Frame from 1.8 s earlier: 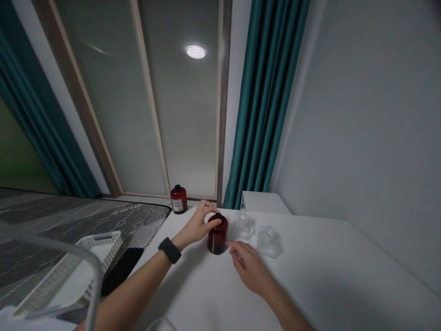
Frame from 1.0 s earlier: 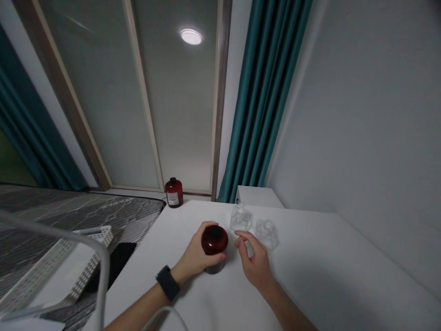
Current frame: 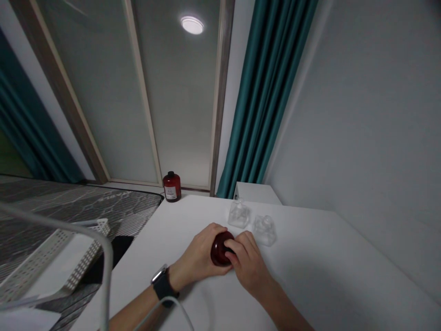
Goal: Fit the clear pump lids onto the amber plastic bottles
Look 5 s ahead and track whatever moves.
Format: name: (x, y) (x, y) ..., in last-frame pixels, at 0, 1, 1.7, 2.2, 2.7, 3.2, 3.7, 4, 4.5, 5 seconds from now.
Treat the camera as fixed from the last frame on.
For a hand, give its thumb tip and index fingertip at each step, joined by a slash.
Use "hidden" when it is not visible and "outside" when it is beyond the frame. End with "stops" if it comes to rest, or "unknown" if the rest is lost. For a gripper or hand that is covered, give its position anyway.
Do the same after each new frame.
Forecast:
left hand: (229, 261)/(230, 234) (229, 265)/(231, 235) (228, 260)/(226, 230) (227, 259)/(226, 230) (227, 260)/(227, 230) (228, 260)/(227, 232) (227, 260)/(227, 230) (227, 257)/(227, 229) (227, 257)/(224, 226) (228, 258)/(227, 230)
right hand: (228, 252)/(223, 246) (232, 255)/(233, 229) (231, 258)/(225, 242) (233, 254)/(228, 237) (228, 251)/(229, 234) (231, 252)/(220, 242) (233, 251)/(225, 241) (233, 248)/(229, 240) (231, 246)/(231, 240) (227, 249)/(222, 235)

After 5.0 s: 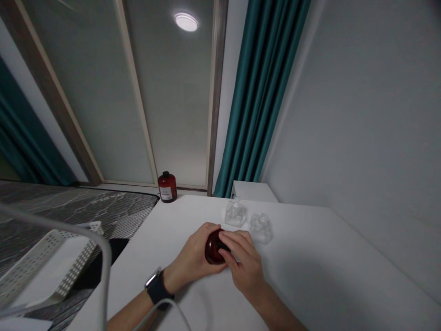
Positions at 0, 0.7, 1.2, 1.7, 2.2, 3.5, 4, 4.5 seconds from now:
amber plastic bottle: (215, 247) (215, 246) (214, 246) (214, 245) (215, 246) (200, 237) (191, 215) (184, 194)
black bottle cap: (225, 246) (224, 244) (224, 243) (223, 242) (224, 243) (207, 216) (192, 198) (185, 181)
left hand: (224, 258)/(223, 229) (222, 257)/(223, 229) (221, 257)/(222, 228) (222, 256)/(221, 227) (223, 256)/(222, 227) (192, 220)/(203, 210) (174, 227)/(179, 222) (181, 237)/(189, 224)
right hand: (223, 249)/(218, 234) (225, 248)/(222, 235) (225, 249)/(222, 240) (225, 250)/(223, 237) (225, 248)/(219, 232) (210, 216)/(204, 213) (194, 202)/(188, 195) (189, 184)/(179, 178)

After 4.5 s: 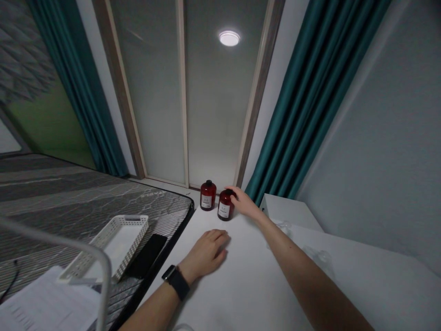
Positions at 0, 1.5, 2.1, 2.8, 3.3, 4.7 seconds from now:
clear plastic pump lid pack: (283, 231) (279, 236) (224, 231) (201, 214) (200, 212) (202, 210)
clear plastic pump lid pack: (320, 262) (320, 262) (244, 236) (218, 216) (219, 215) (221, 218)
left hand: (224, 253)/(233, 240) (274, 246)/(274, 217) (219, 240)/(227, 219) (195, 222)/(197, 205) (193, 222)/(193, 202) (257, 275)/(264, 272)
right hand: (233, 196)/(223, 188) (354, 278)/(348, 257) (246, 246)/(249, 221) (218, 225)/(225, 205) (220, 224)/(227, 204) (277, 280)/(268, 271)

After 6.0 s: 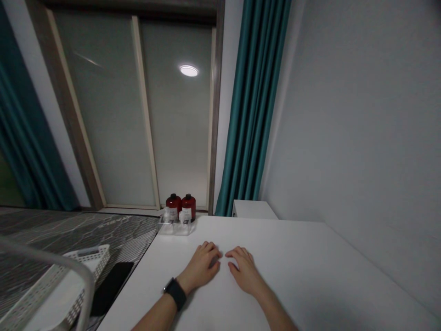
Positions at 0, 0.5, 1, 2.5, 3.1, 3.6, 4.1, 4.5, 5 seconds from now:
amber plastic bottle: (188, 208) (188, 208) (188, 208) (188, 208) (188, 208) (188, 208) (187, 210) (189, 213) (206, 226)
black bottle cap: (188, 196) (188, 196) (188, 196) (188, 196) (188, 196) (188, 196) (187, 197) (189, 200) (208, 211)
clear plastic pump lid pack: (183, 223) (183, 223) (183, 223) (183, 223) (181, 230) (183, 234) (182, 232) (184, 232) (185, 236)
left hand: (216, 264)/(221, 260) (216, 265)/(221, 260) (216, 269)/(222, 263) (174, 232)/(173, 228) (177, 232)/(175, 223) (185, 238)/(181, 229) (186, 238)/(183, 229) stops
right hand: (233, 264)/(225, 259) (232, 264)/(225, 259) (232, 264)/(225, 259) (194, 237)/(192, 225) (189, 233)/(184, 223) (192, 208)/(193, 199) (185, 200)/(184, 198) (187, 202)/(185, 200) (205, 214)/(203, 210)

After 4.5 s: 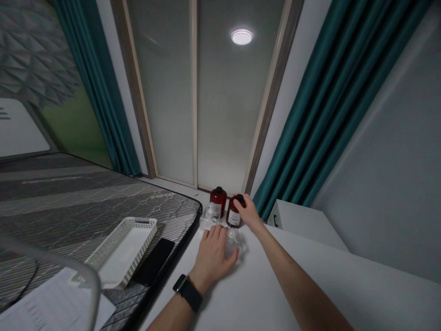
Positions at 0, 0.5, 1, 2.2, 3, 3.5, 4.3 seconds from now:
amber plastic bottle: (235, 211) (260, 239) (306, 303) (322, 322) (328, 323) (324, 323) (328, 327)
black bottle cap: (239, 198) (267, 223) (320, 283) (343, 302) (349, 304) (347, 304) (345, 302)
clear plastic pump lid pack: (234, 243) (236, 250) (261, 271) hidden hidden hidden hidden
left hand: (235, 248)/(230, 234) (238, 252)/(235, 235) (255, 272)/(254, 246) (350, 312)/(343, 302) (338, 299)/(342, 294) (335, 298)/(332, 303) (330, 301)/(333, 301)
right hand: (235, 199)/(233, 196) (262, 225)/(258, 218) (312, 285)/(302, 270) (334, 309)/(320, 272) (351, 317)/(326, 284) (346, 314)/(321, 282) (348, 317)/(324, 286)

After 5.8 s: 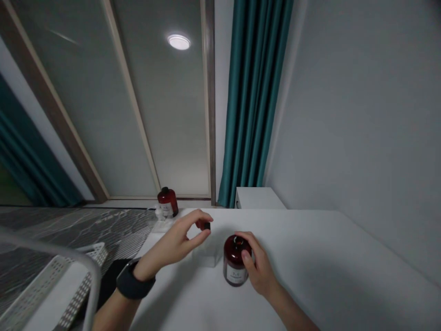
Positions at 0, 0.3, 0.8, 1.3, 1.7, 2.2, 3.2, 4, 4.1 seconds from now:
amber plastic bottle: (236, 261) (231, 265) (228, 265) (232, 263) (235, 249) (237, 237) stops
black bottle cap: (205, 226) (178, 238) (180, 249) stops
clear plastic pump lid pack: (206, 255) (206, 255) (206, 255) (206, 251) (207, 254) (213, 258) (213, 278) (216, 275) (216, 273)
left hand: (208, 229)/(210, 223) (181, 236)/(180, 238) (182, 254)/(190, 240) (199, 261)/(203, 235) (203, 264)/(204, 235) (208, 270)/(205, 239) (213, 291)/(213, 258) (217, 286)/(213, 255) (215, 285)/(212, 254)
right hand: (243, 248)/(235, 237) (241, 249)/(234, 237) (241, 250)/(234, 238) (239, 252)/(235, 235) (237, 242)/(242, 222) (245, 243)/(253, 223) (221, 280)/(213, 272) (219, 279)/(217, 257) (224, 274)/(218, 256)

